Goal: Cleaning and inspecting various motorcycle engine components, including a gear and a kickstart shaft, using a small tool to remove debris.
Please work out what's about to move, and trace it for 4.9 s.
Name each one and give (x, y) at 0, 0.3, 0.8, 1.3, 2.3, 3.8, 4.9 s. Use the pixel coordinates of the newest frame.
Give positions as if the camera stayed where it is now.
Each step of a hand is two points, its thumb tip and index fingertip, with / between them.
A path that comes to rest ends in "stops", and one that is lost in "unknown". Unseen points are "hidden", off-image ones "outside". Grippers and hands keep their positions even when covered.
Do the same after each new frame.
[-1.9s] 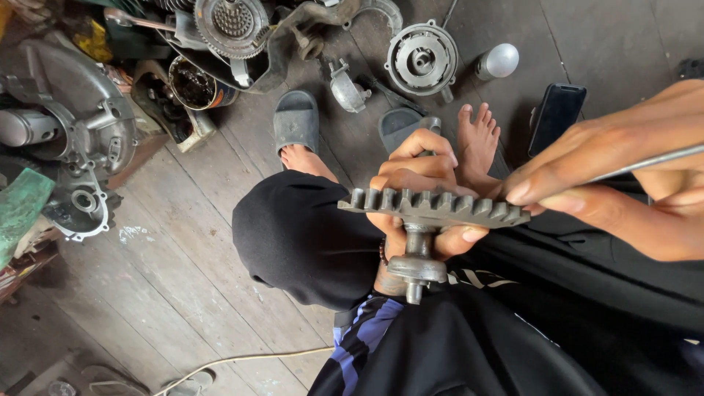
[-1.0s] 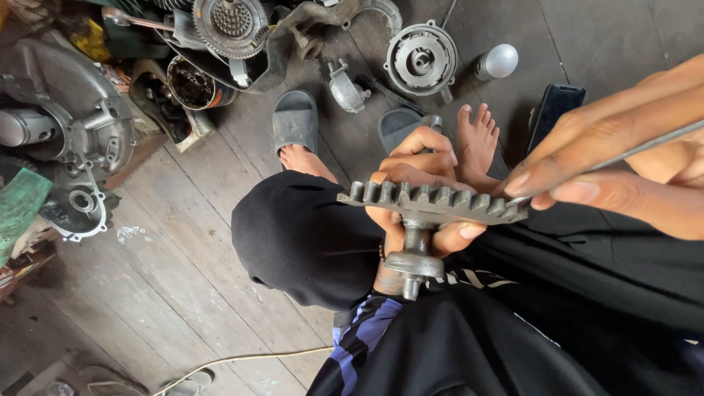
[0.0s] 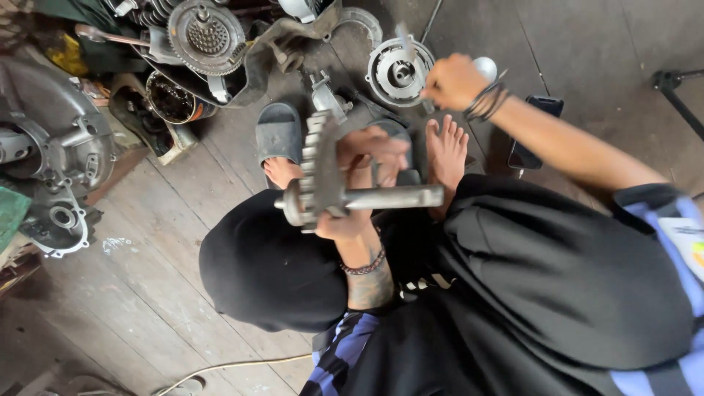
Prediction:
toothed kickstart gear with shaft: (330, 181) (300, 155) (315, 134) (332, 147) (329, 161) (403, 194) (385, 190)
thin metal file: (414, 62) (395, 72) (391, 66) (384, 59) hidden hidden hidden
black-handled wire brush: (373, 105) (373, 105) (373, 105) (373, 105) (366, 97) (467, 108) (465, 108)
left hand: (331, 185)/(372, 128) (311, 158)/(356, 149) (298, 146)/(356, 145) (327, 159)/(373, 166) (305, 155)/(329, 185) (436, 216)/(414, 197) (440, 190)/(402, 188)
right hand: (429, 93)/(434, 93) (406, 111)/(416, 108) (402, 111)/(417, 109) (437, 50)/(440, 49) (363, 105)/(367, 101) (489, 114)/(480, 137) (481, 121)/(494, 160)

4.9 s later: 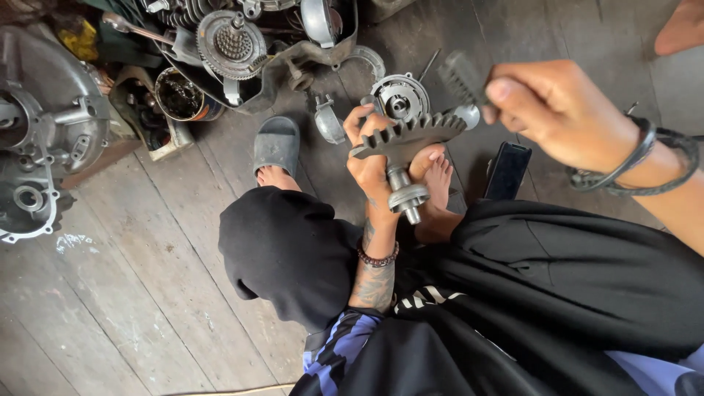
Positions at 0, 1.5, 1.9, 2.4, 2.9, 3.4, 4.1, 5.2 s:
toothed kickstart gear with shaft: (405, 148) (421, 157) (419, 154) (407, 157) (404, 143) (408, 141) (403, 145) (416, 153)
black-handled wire brush: (475, 90) (475, 121) (479, 114) (481, 121) (484, 105) (472, 105) (477, 95) (498, 120)
left hand: (455, 149)/(420, 149) (460, 164)/(425, 154) (457, 154)/(417, 157) (445, 158)/(411, 146) (440, 159)/(397, 159) (447, 156)/(399, 162) (445, 151)/(404, 154) (439, 161)/(403, 177)
right hand: (493, 93)/(499, 132) (483, 120)/(497, 130) (485, 118)/(503, 122) (485, 124)/(494, 146) (489, 107)/(494, 146) (486, 108)/(493, 149) (490, 103)/(497, 142) (496, 137)/(493, 122)

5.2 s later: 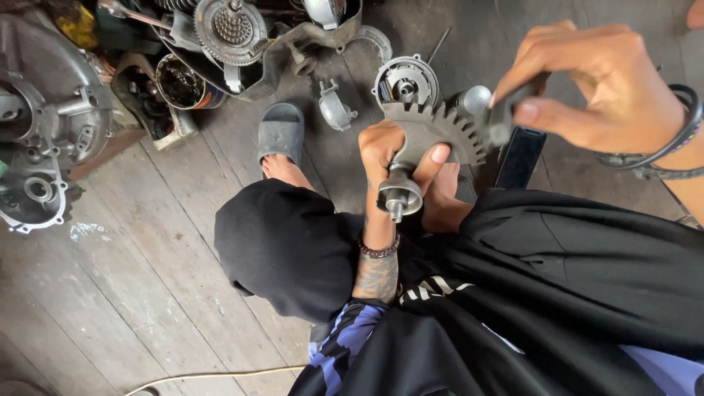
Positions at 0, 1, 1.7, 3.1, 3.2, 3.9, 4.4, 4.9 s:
toothed kickstart gear with shaft: (421, 142) (413, 158) (418, 158) (436, 171) (434, 169) (428, 175) (433, 178) (439, 178)
black-handled wire brush: (509, 108) (470, 113) (488, 122) (499, 131) (489, 126) (486, 133) (482, 115) (508, 114)
left hand: (445, 151)/(407, 167) (440, 169)/(425, 170) (443, 170)/(424, 174) (463, 183)/(438, 181) (463, 180)/(443, 177) (456, 191)/(440, 183) (466, 195)/(442, 187) (470, 197)/(447, 189)
right hand: (507, 124)/(504, 107) (490, 130)/(491, 113) (494, 134)/(497, 121) (499, 141)/(498, 132) (493, 140)/(494, 132) (488, 142)/(491, 134) (482, 133)/(486, 121) (498, 130)/(498, 122)

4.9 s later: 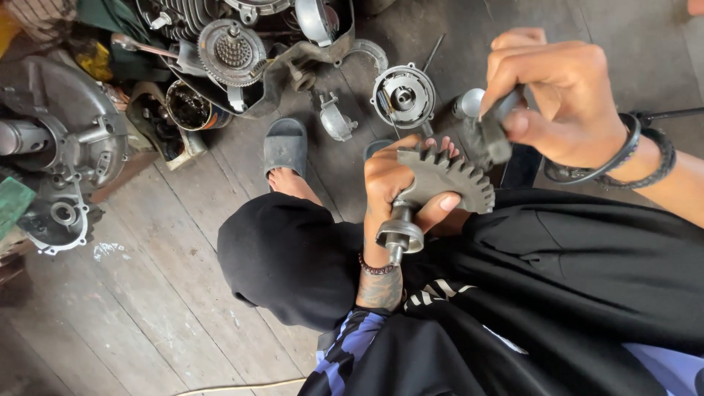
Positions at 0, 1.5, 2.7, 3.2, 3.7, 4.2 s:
toothed kickstart gear with shaft: (431, 186) (453, 188) (476, 204) (478, 209) (468, 208) (455, 198)
black-handled wire brush: (496, 121) (487, 135) (512, 155) (512, 158) (495, 142) (516, 125)
left hand: (462, 203)/(441, 195) (479, 200)/(456, 192) (492, 214)/(462, 204) (496, 224)/(457, 216) (495, 221)/(475, 208) (482, 207)/(465, 195)
right hand: (486, 137)/(488, 129) (487, 168)/(510, 121) (492, 118)/(525, 112) (491, 121)/(520, 121) (479, 109)/(504, 119) (505, 77)/(540, 94)

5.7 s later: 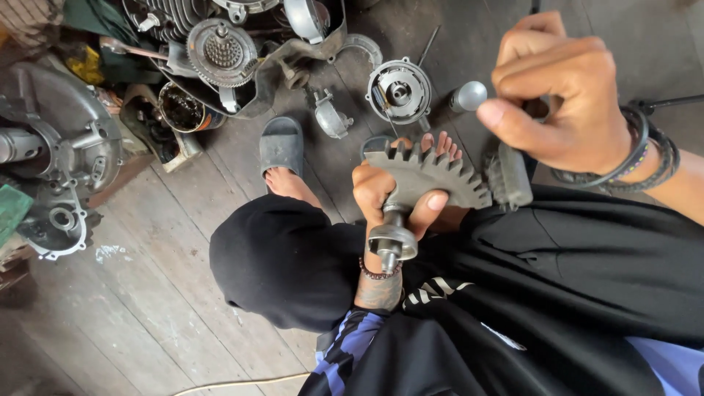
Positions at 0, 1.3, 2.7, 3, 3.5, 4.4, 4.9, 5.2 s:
toothed kickstart gear with shaft: (416, 185) (398, 187) (385, 185) (386, 184) (393, 195) (395, 190) (402, 197) (407, 196)
black-handled wire brush: (512, 160) (483, 161) (474, 157) (492, 157) (478, 153) (488, 138) (511, 142) (483, 172)
left hand: (443, 196)/(414, 188) (419, 197)/(401, 183) (410, 192)/(399, 183) (412, 194)/(405, 180) (416, 204)/(393, 189) (427, 198)/(409, 179) (428, 207)/(421, 183) (434, 207)/(430, 185)
right hand: (479, 104)/(518, 127) (460, 129)/(489, 134) (490, 187)/(482, 145) (495, 187)/(487, 144) (482, 191)/(488, 143) (488, 200)/(508, 137) (508, 175)/(500, 146) (490, 220)/(494, 156)

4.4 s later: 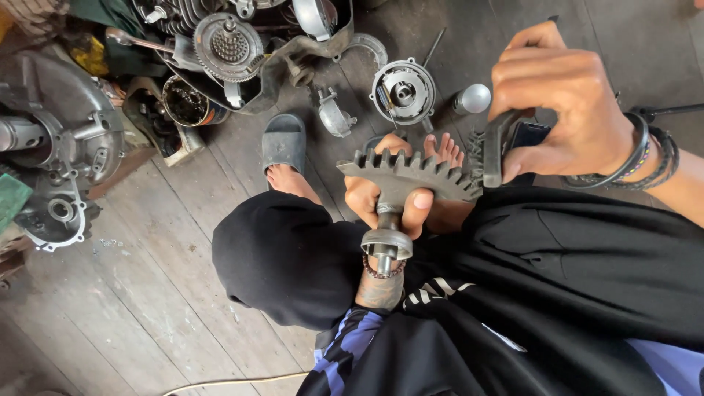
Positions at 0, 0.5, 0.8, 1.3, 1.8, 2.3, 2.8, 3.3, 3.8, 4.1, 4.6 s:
toothed kickstart gear with shaft: (399, 187) (406, 194) (411, 194) (423, 197) (425, 197) (428, 187) (432, 194) (442, 196) (435, 200) (441, 204) (453, 205)
black-handled wire brush: (494, 137) (518, 141) (488, 171) (500, 124) (501, 157) (494, 144) (526, 141) (507, 154) (500, 159) (514, 168) (509, 153)
left hand: (431, 196)/(413, 177) (432, 205)/(425, 181) (439, 205)/(435, 183) (454, 205)/(434, 188) (462, 208)/(439, 194) (466, 200)/(453, 179) (468, 207)/(451, 189) (473, 210)/(450, 199) (463, 217)/(454, 190) (469, 227)/(453, 204) (481, 224)/(450, 212)
right hand: (493, 199)/(514, 137) (515, 174)/(505, 145) (495, 219)/(499, 155) (499, 159)/(497, 136) (508, 192)/(517, 147) (497, 184)/(516, 139) (520, 154)/(522, 137) (509, 185)/(527, 144) (505, 194)/(519, 147) (519, 202)/(523, 153) (517, 206)/(534, 144)

